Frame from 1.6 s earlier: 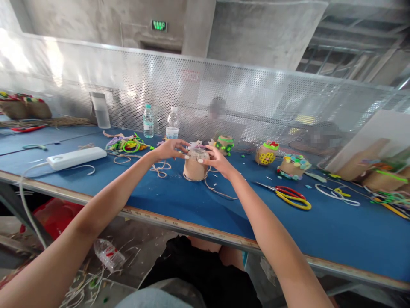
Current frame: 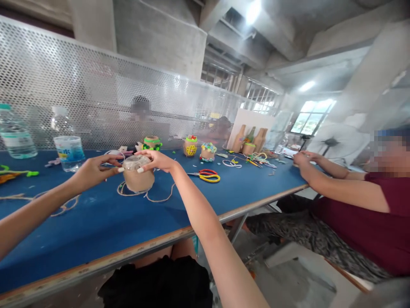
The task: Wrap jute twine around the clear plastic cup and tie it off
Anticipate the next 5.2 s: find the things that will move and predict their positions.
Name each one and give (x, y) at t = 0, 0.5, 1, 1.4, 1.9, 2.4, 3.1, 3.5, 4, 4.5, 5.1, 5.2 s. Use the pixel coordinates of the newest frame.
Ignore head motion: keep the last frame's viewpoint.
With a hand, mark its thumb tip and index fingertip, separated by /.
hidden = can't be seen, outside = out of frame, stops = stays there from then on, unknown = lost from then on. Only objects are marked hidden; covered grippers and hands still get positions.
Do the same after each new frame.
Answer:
jute twine: (76, 198) (79, 199) (83, 199) (86, 199) (82, 205) (78, 209) (82, 206) stops
right hand: (138, 172)/(132, 156) (150, 173)/(143, 156) (161, 141)/(149, 145) (156, 148)/(142, 156) (148, 150)/(143, 146) (139, 159)/(139, 152) (140, 174)/(138, 157) stops

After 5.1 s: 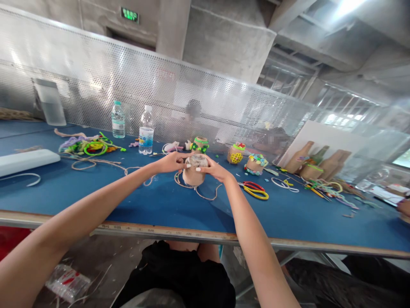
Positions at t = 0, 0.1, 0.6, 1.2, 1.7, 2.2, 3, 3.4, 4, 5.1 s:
jute twine: (151, 181) (151, 180) (152, 180) (156, 178) (154, 178) (154, 178) (150, 168) (143, 153) (139, 163) (141, 162)
left hand: (189, 166)/(194, 152) (189, 166)/(194, 152) (187, 164)/(194, 153) (185, 163)/(194, 154) (184, 163)/(193, 154) (184, 163)/(193, 154) (171, 169)/(186, 159) (150, 145)/(148, 143) (123, 131)/(124, 133) (184, 163)/(184, 164)

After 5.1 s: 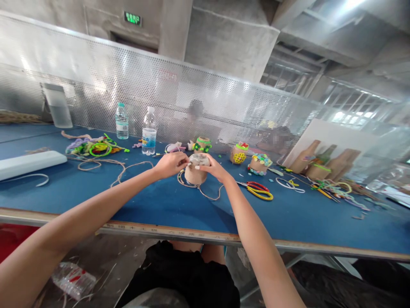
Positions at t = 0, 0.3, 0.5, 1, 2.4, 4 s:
twine-wrapped clear plastic cup: (197, 169) (196, 169) (197, 169) (196, 169) (186, 165) (176, 159)
left hand: (187, 164)/(187, 164) (186, 163)/(187, 163) (187, 163)/(187, 164) (185, 164)/(187, 163) (182, 166)/(182, 158) (181, 160)/(177, 146)

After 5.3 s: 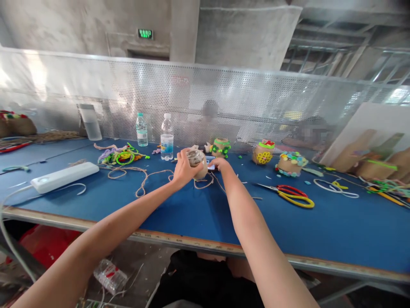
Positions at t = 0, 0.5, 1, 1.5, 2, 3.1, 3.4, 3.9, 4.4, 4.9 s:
twine-wrapped clear plastic cup: (198, 164) (197, 164) (197, 163) (198, 164) (198, 164) (198, 163) (198, 164) (206, 171) (229, 195) (229, 194)
left hand: (201, 164)/(190, 151) (200, 164)/(189, 151) (201, 164)/(190, 150) (201, 164)/(191, 150) (202, 165)/(191, 150) (201, 165)/(192, 150) (201, 165)/(198, 151) (207, 171)/(207, 153) (229, 194)/(239, 175) (230, 194)/(240, 176)

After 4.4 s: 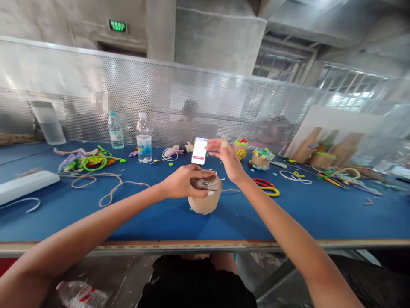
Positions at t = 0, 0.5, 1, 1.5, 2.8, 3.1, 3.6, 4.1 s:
left hand: (205, 193)/(214, 174) (206, 192)/(215, 175) (207, 190)/(211, 171) (206, 190)/(194, 171) (200, 191)/(200, 191) (199, 192)/(195, 196) (197, 187)/(191, 188) (198, 191)/(183, 190)
right hand: (222, 143)/(208, 144) (213, 156)/(210, 159) (216, 193)/(195, 165) (213, 192)/(194, 170) (215, 193)/(194, 170) (212, 194)/(195, 170) (212, 193)/(201, 172) (214, 193)/(198, 171)

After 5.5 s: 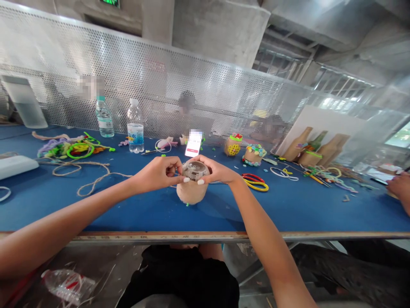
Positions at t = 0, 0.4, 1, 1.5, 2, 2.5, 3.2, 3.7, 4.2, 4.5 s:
twine-wrapped clear plastic cup: (192, 182) (192, 183) (192, 182) (192, 182) (192, 181) (193, 182) (199, 175) (202, 175) (203, 167) (203, 168)
jute twine: (122, 175) (122, 174) (120, 174) (119, 174) (120, 175) (120, 173) (147, 166) (187, 163) (169, 174) (169, 174)
left hand: (185, 179)/(178, 176) (185, 178)/(180, 177) (184, 179)/(179, 177) (185, 181)/(179, 180) (186, 181)/(179, 182) (190, 181)/(178, 181) (196, 184)/(190, 168) (192, 161)/(188, 168) (193, 176)/(193, 172) (191, 171)/(189, 174)
right hand: (197, 184)/(187, 163) (199, 184)/(185, 160) (200, 183)/(186, 156) (195, 182)/(184, 157) (193, 185)/(183, 158) (195, 186)/(185, 161) (208, 185)/(187, 163) unknown

